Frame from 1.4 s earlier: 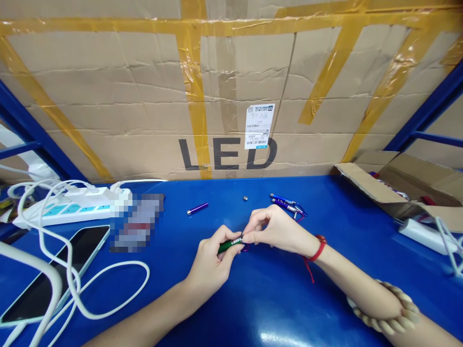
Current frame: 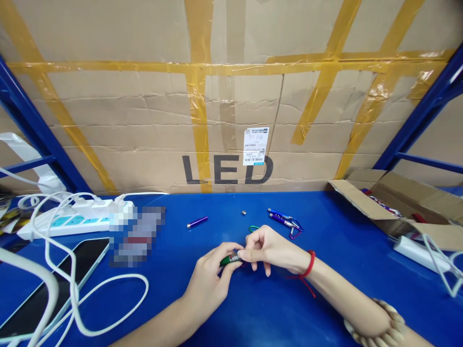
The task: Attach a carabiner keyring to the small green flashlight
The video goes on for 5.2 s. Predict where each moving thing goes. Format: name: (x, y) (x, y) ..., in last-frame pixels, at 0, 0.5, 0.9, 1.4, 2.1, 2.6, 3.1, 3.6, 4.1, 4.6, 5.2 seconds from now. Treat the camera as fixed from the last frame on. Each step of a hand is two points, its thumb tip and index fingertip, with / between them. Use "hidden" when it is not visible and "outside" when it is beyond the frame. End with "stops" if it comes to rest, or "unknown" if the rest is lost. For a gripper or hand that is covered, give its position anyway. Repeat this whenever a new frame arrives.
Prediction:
left hand: (237, 258)/(244, 253) (239, 255)/(243, 250) (239, 257)/(245, 252) (241, 256)/(246, 251) (240, 253)/(248, 251) (240, 251)/(244, 258) (239, 252)/(245, 257) (239, 258)/(247, 263) (238, 259)/(246, 266) (234, 254)/(243, 251) (235, 251)/(241, 252)
right hand: (236, 259)/(247, 264) (238, 253)/(247, 260) (240, 255)/(244, 258) (241, 254)/(246, 257) (239, 254)/(247, 256) (240, 254)/(245, 255) (241, 254)/(247, 254) (239, 258)/(244, 262) (236, 259)/(250, 273) (234, 251)/(252, 267) (234, 246)/(249, 265)

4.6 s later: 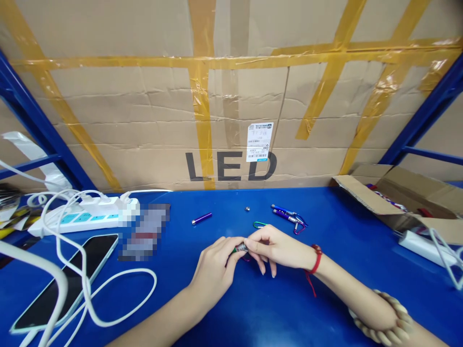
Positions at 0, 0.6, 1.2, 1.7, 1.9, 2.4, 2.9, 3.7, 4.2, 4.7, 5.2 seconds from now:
small green flashlight: (237, 249) (236, 246) (236, 247) (233, 249) (233, 249) (231, 248) (228, 243) (231, 243) (233, 245) (237, 251) (236, 249)
left hand: (241, 249)/(249, 246) (241, 246)/(247, 247) (241, 248)/(246, 245) (241, 248)/(246, 246) (239, 247)/(245, 244) (240, 245)/(246, 241) (238, 238)/(243, 234) (235, 241)/(240, 244) (236, 246)/(237, 250) (243, 253)/(246, 254) (242, 249)/(249, 243)
right hand: (241, 245)/(258, 262) (241, 241)/(256, 260) (240, 243)/(256, 260) (240, 241)/(253, 263) (239, 241)/(254, 262) (242, 241)/(254, 250) (247, 239)/(237, 233) (242, 238)/(240, 241) (241, 242)/(241, 243) (245, 254)/(250, 254) (245, 248)/(249, 249)

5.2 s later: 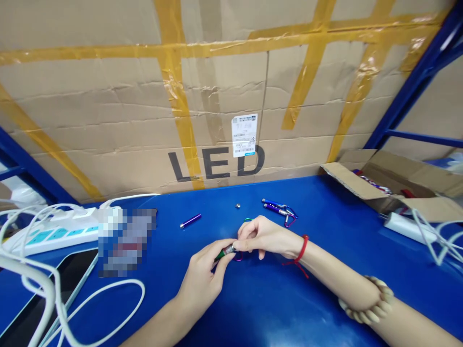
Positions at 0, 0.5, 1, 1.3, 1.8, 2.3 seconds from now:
small green flashlight: (224, 253) (220, 249) (218, 250) (219, 254) (220, 248) (214, 237)
left hand: (231, 251)/(238, 243) (232, 243)/(235, 240) (233, 238)/(235, 237) (232, 242)/(238, 241) (229, 242)/(237, 238) (218, 236)/(225, 235)
right hand: (232, 251)/(238, 251) (230, 243)/(236, 240) (228, 235)/(229, 234) (228, 240)/(229, 238) (232, 231)/(236, 233) (241, 236)/(243, 232)

